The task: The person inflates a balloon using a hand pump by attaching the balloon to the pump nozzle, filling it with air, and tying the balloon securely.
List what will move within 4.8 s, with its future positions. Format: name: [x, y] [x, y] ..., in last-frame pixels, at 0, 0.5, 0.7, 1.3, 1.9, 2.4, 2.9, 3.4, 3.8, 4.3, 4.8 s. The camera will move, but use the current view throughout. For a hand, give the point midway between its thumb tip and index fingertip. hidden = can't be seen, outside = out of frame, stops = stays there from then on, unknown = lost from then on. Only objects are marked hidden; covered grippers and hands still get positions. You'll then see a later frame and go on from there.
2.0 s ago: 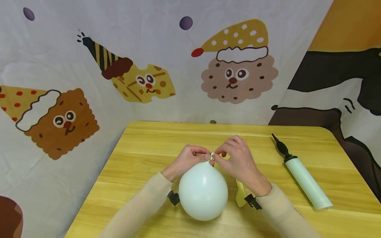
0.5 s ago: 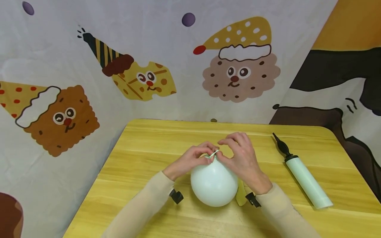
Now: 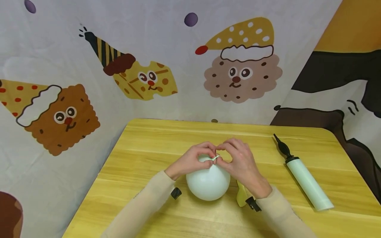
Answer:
mint green balloon: [208, 179] [207, 179] [208, 179] [209, 178] [208, 165] [203, 169] [203, 169] [203, 169] [202, 168] [202, 168] [203, 164]
left hand: [216, 163] [214, 162] [215, 161] [213, 158] [217, 158] [214, 155] [212, 156] [212, 158] [213, 159] [212, 159] [210, 157]

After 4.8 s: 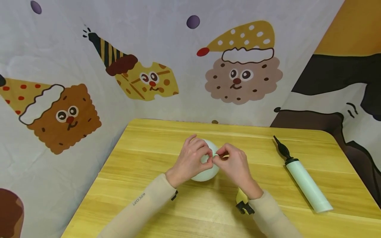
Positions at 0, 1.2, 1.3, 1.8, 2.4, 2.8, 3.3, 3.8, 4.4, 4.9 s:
mint green balloon: [204, 164] [201, 165] [201, 165] [201, 165] [200, 160] [200, 158] [200, 158] [209, 162] [211, 157] [201, 151]
left hand: [210, 157] [207, 158] [208, 158] [209, 159] [205, 157] [204, 158] [204, 156] [201, 150] [198, 145] [193, 147]
right hand: [219, 157] [212, 158] [212, 158] [212, 157] [216, 159] [213, 159] [215, 154] [217, 159] [223, 152] [222, 146]

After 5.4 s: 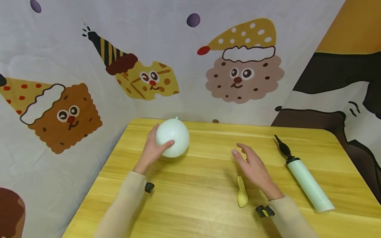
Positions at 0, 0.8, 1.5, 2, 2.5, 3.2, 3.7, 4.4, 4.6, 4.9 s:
mint green balloon: [173, 138] [161, 123] [155, 121] stops
yellow balloon: [242, 194] [242, 194] [242, 194] [242, 194] [247, 190] [211, 154] [203, 148] [201, 141] [199, 139] [197, 137]
mint and black hand pump: [305, 177] [305, 177] [305, 177] [305, 177] [305, 177] [305, 177] [302, 176] [274, 176] [259, 180] [251, 183]
left hand: [166, 133] [161, 131] [226, 172] [248, 189] [243, 186] [212, 157] [205, 150] [203, 142] [202, 139] [201, 138]
right hand: [237, 148] [255, 149] [273, 158] [285, 161] [285, 161] [301, 163] [302, 176] [271, 172] [258, 178] [249, 183]

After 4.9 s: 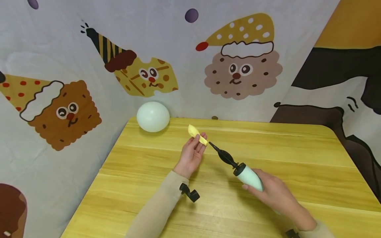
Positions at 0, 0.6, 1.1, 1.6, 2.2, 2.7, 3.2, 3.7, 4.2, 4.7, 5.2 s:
yellow balloon: [196, 134] [199, 134] [205, 138] [205, 138] [206, 138] [204, 136] [203, 137] [202, 134] [203, 131] stops
mint and black hand pump: [249, 177] [244, 177] [240, 176] [237, 177] [232, 178] [232, 177] [230, 177] [229, 173] [228, 172] [233, 172] [232, 172]
left hand: [200, 134] [202, 135] [208, 139] [211, 139] [214, 142] [207, 143] [205, 143] [205, 139] stops
right hand: [248, 179] [243, 179] [238, 176] [235, 175] [229, 176] [230, 173] [228, 174] [228, 172] stops

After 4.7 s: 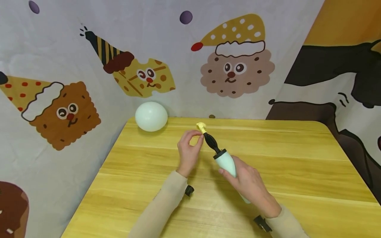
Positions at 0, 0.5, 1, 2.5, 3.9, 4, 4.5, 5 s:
yellow balloon: [201, 127] [200, 127] [199, 124] [186, 131] [178, 125] [181, 125] [165, 112] [179, 119]
mint and black hand pump: [227, 164] [226, 165] [224, 163] [217, 164] [212, 171] [212, 168] [211, 165] [210, 162]
left hand: [204, 135] [203, 136] [203, 130] [194, 132] [189, 134] [192, 135] [178, 122] [190, 131]
right hand: [225, 165] [223, 165] [223, 164] [221, 173] [216, 177] [215, 174] [217, 173] [213, 168]

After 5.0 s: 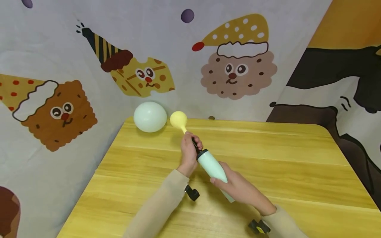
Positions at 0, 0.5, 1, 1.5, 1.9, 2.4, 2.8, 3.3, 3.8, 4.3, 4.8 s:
yellow balloon: [179, 120] [154, 113] [175, 117] [151, 113] [172, 120] [148, 112] [168, 114] [161, 115] [171, 118] [158, 114] [167, 118]
mint and black hand pump: [210, 165] [212, 173] [209, 164] [214, 175] [208, 167] [211, 175] [207, 168] stops
left hand: [190, 133] [168, 123] [188, 133] [168, 124] [186, 134] [165, 124] [182, 132] [177, 130] [187, 136] [176, 129] [183, 136]
right hand: [213, 172] [219, 183] [211, 172] [221, 185] [211, 174] [217, 182] [211, 174] [218, 180] [215, 177] [219, 180] [213, 177]

